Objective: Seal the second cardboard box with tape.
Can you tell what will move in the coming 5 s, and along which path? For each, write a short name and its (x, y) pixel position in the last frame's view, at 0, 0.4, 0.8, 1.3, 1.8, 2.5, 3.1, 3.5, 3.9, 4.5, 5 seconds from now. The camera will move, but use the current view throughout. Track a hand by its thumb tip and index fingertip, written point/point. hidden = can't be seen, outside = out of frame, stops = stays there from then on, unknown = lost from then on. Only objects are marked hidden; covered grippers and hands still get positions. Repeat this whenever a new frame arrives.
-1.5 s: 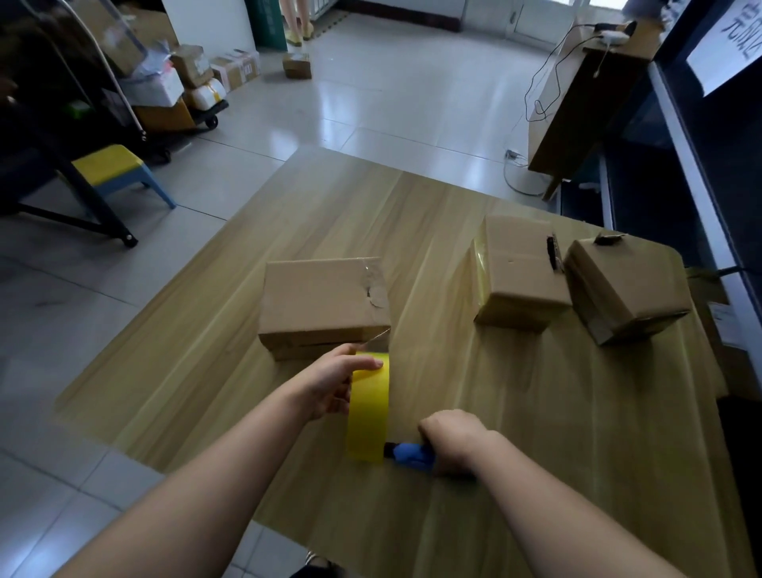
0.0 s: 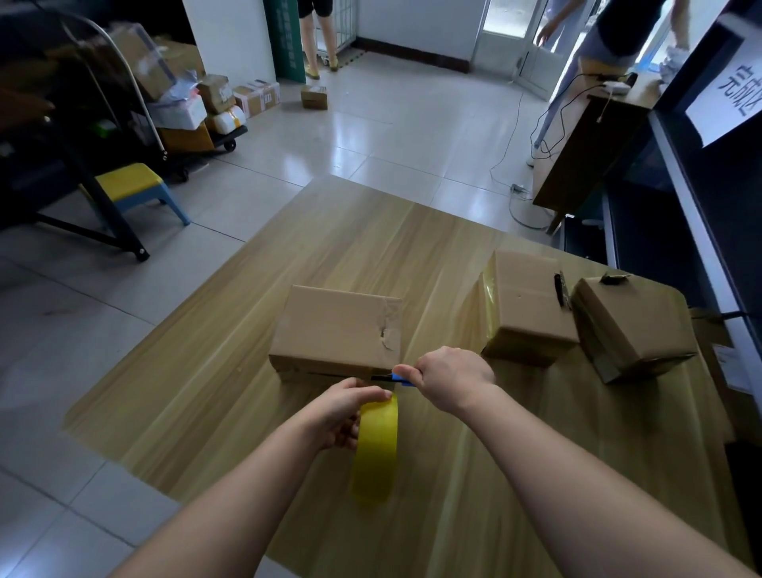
yellow tape roll: (375, 448) (375, 447) (374, 448) (371, 457) (365, 469) (353, 475) (349, 465) (347, 449) (353, 407) (389, 313) (400, 312)
blue utility knife: (417, 378) (425, 378) (431, 387) (422, 389) (428, 405) (428, 482) (429, 489) stops
left hand: (392, 394)/(379, 394) (391, 390)/(376, 390) (389, 394)/(378, 394) (388, 407)/(379, 400) (389, 424)/(380, 412) (377, 432)/(376, 411) (373, 422)/(376, 401) (371, 407)/(374, 391) (372, 369)/(379, 356) (389, 271)/(379, 266) (386, 264)/(379, 268)
right hand: (393, 362)/(423, 379) (394, 364)/(429, 373) (407, 367)/(443, 383) (392, 378)/(439, 390) (398, 398)/(437, 406) (410, 462)/(426, 449) (367, 361)/(402, 316) (375, 373)/(392, 339) (391, 365)/(407, 325) (371, 284)/(382, 291) (372, 299)/(403, 283)

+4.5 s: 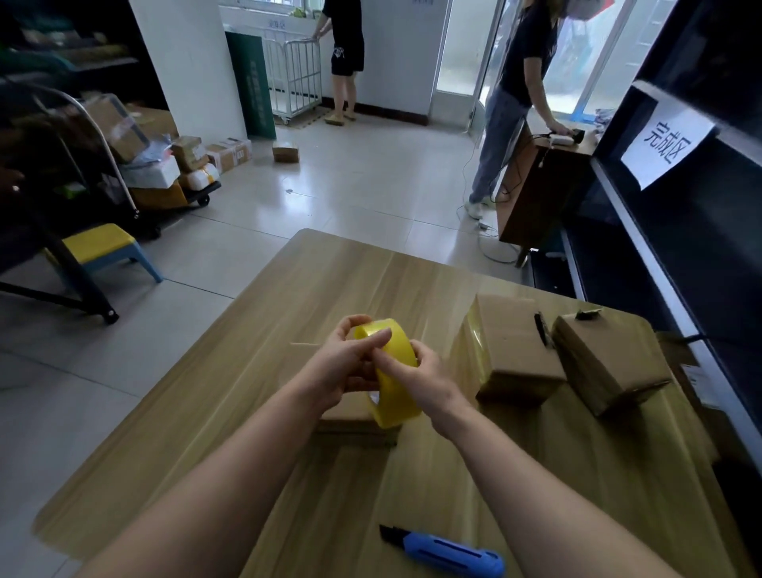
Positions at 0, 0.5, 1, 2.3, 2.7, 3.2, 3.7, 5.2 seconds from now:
yellow tape roll: (391, 373) (400, 369) (427, 388) (405, 389) (413, 385) (416, 378) (418, 376) (471, 495)
cardboard box with shipping label: (345, 403) (345, 403) (345, 403) (313, 444) (326, 462) (355, 468) stops
left hand: (388, 331)/(376, 325) (381, 322)/(375, 326) (394, 327)/(391, 333) (359, 398)/(359, 385) (353, 445)/(368, 371) (361, 386)/(382, 376) (369, 352)/(372, 363) (362, 362)/(358, 372)
right hand: (373, 347)/(382, 351) (374, 361)/(399, 339) (397, 335)/(426, 355) (373, 367)/(382, 352) (378, 366)/(391, 351) (382, 360)/(390, 344) (386, 356)/(396, 336) (456, 418)/(470, 441)

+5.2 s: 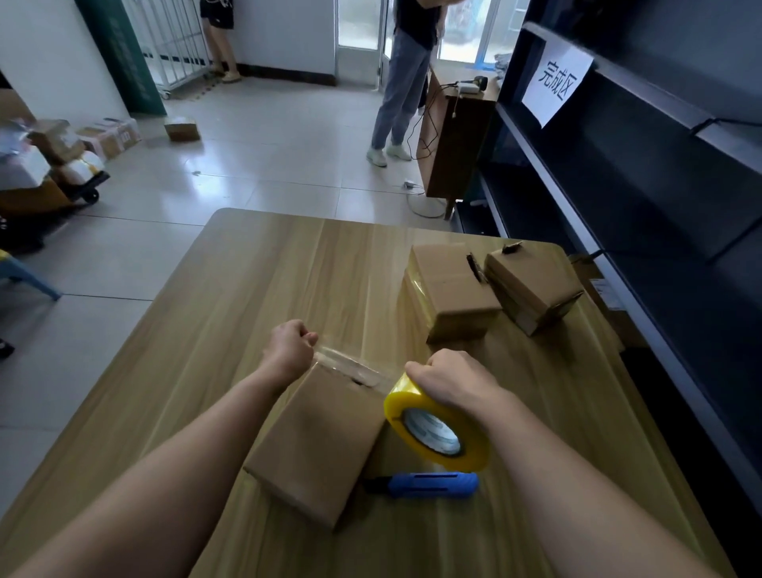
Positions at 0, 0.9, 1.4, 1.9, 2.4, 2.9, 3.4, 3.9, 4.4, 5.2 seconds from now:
yellow tape roll: (435, 425) (452, 425) (446, 436) (445, 441) (445, 444) (444, 443) (447, 441) (449, 444) (441, 438) (393, 361)
cardboard box with shipping label: (319, 437) (319, 437) (319, 437) (319, 437) (319, 437) (329, 436) (331, 434) (332, 430) (331, 430) (293, 396)
left hand: (311, 331)/(308, 342) (304, 336)/(301, 347) (302, 341)/(299, 355) (305, 348)/(304, 363) (322, 357)/(308, 377) (325, 349)/(325, 366) (401, 393)/(365, 337) (399, 414)/(381, 347) (387, 423)/(385, 352) (319, 371)/(321, 327)
right hand: (410, 361)/(426, 380) (414, 368)/(447, 399) (412, 374)/(444, 407) (411, 378)/(441, 413) (410, 384)/(439, 412) (408, 384)/(437, 413) (412, 383)/(439, 412) (419, 383)/(441, 411) (412, 380)/(435, 393) (368, 312)/(388, 332)

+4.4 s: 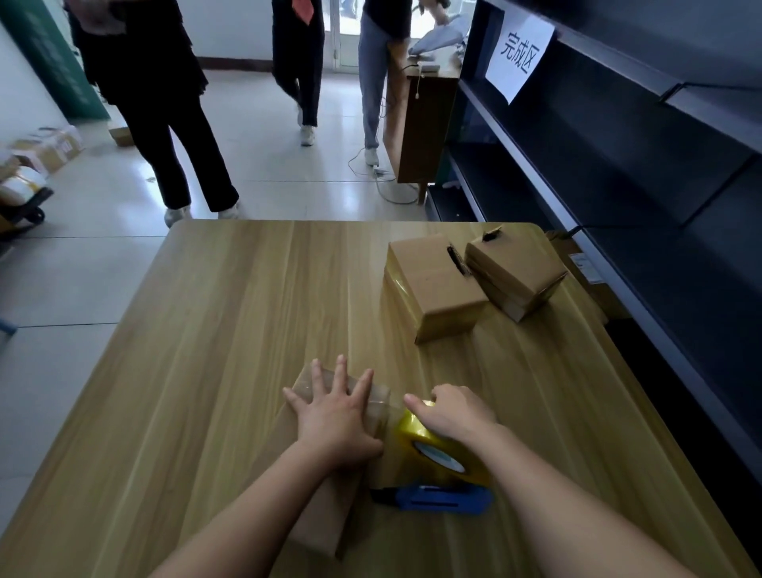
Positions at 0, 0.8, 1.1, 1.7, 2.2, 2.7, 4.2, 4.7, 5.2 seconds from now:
yellow tape roll: (441, 447) (383, 378) (404, 383) (379, 378) (367, 377) (368, 378) (404, 353) (416, 361) (416, 376)
cardboard box with shipping label: (324, 462) (281, 438) (275, 434) (268, 425) (261, 424) (263, 420) (289, 400) (278, 402) (281, 409)
left hand: (383, 440)/(373, 363) (303, 399)/(301, 346) (286, 396)/(292, 347) (263, 392)/(278, 350) (257, 393)/(277, 351) (319, 365)/(304, 326) (289, 359)/(280, 311) (274, 369)/(267, 316) (272, 379)/(267, 327)
right hand: (405, 391)/(430, 399) (349, 330)/(374, 343) (352, 329)/(382, 350) (350, 333)/(364, 342) (341, 340)/(353, 354) (336, 341)/(349, 347) (387, 332)/(371, 297) (403, 341)/(383, 313) (401, 362)/(381, 331)

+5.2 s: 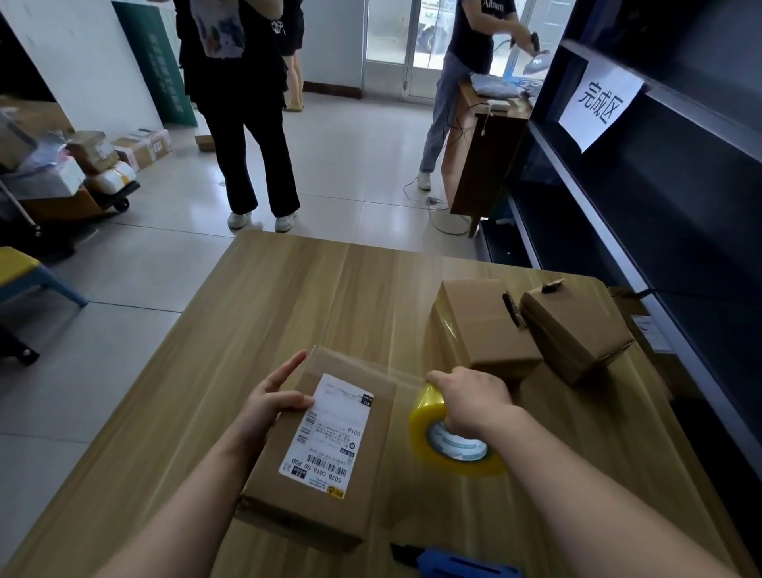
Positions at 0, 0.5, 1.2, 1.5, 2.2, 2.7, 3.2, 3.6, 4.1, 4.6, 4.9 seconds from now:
yellow tape roll: (458, 431) (448, 448) (440, 454) (442, 454) (416, 389) (442, 398) (462, 408) (440, 422) (415, 439) (395, 454) (383, 461)
cardboard box with shipping label: (320, 446) (323, 452) (317, 462) (324, 463) (333, 447) (329, 443) (319, 441) (310, 440) (299, 442) (300, 445) (283, 420)
left hand: (315, 411)/(315, 353) (312, 420)/(318, 369) (309, 426)/(311, 378) (398, 427)/(366, 366) (357, 409)/(338, 351) (335, 398)/(339, 354) (318, 398)/(326, 356) (311, 399)/(320, 362) (298, 398)/(318, 369) (331, 385)/(326, 345) (344, 419)/(340, 353)
right hand: (445, 413)/(427, 374) (436, 430)/(420, 395) (426, 432)/(417, 405) (423, 431)/(416, 406) (425, 394)/(429, 345) (436, 374)/(417, 339) (442, 379)/(416, 349) (421, 403)/(406, 369) (398, 420)/(386, 384) (376, 435)/(372, 397) (367, 452)/(372, 392)

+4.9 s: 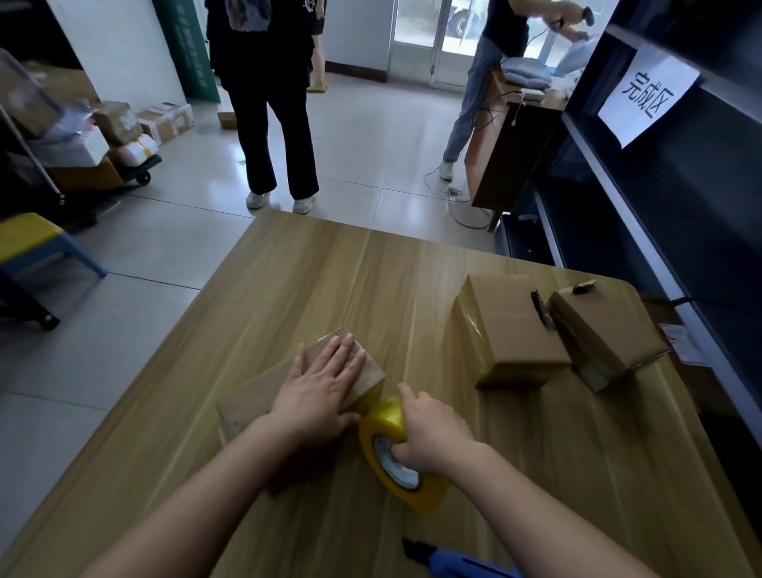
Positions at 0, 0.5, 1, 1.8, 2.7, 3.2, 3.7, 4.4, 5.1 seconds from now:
yellow tape roll: (401, 455) (388, 470) (379, 476) (359, 480) (363, 503) (364, 500) stops
blue utility knife: (462, 564) (462, 564) (462, 564) (462, 564) outside (461, 511) (416, 428) (417, 418) (415, 411)
cardboard box with shipping label: (300, 405) (294, 385) (288, 380) (288, 376) (297, 392) stops
left hand: (363, 409)/(362, 341) (358, 412)/(356, 340) (353, 381)/(355, 338) (354, 388)/(356, 334) (379, 440)/(364, 431) (384, 459)/(360, 423) (365, 448)/(362, 431) (365, 437)/(353, 427) (367, 436)/(354, 427)
right hand: (385, 444)/(392, 383) (358, 449)/(385, 392) (342, 447)/(380, 396) (319, 445)/(373, 407) (422, 565)/(431, 536) (435, 507)/(439, 488) (385, 421)/(404, 419) (375, 413)/(402, 405) (374, 421)/(410, 409)

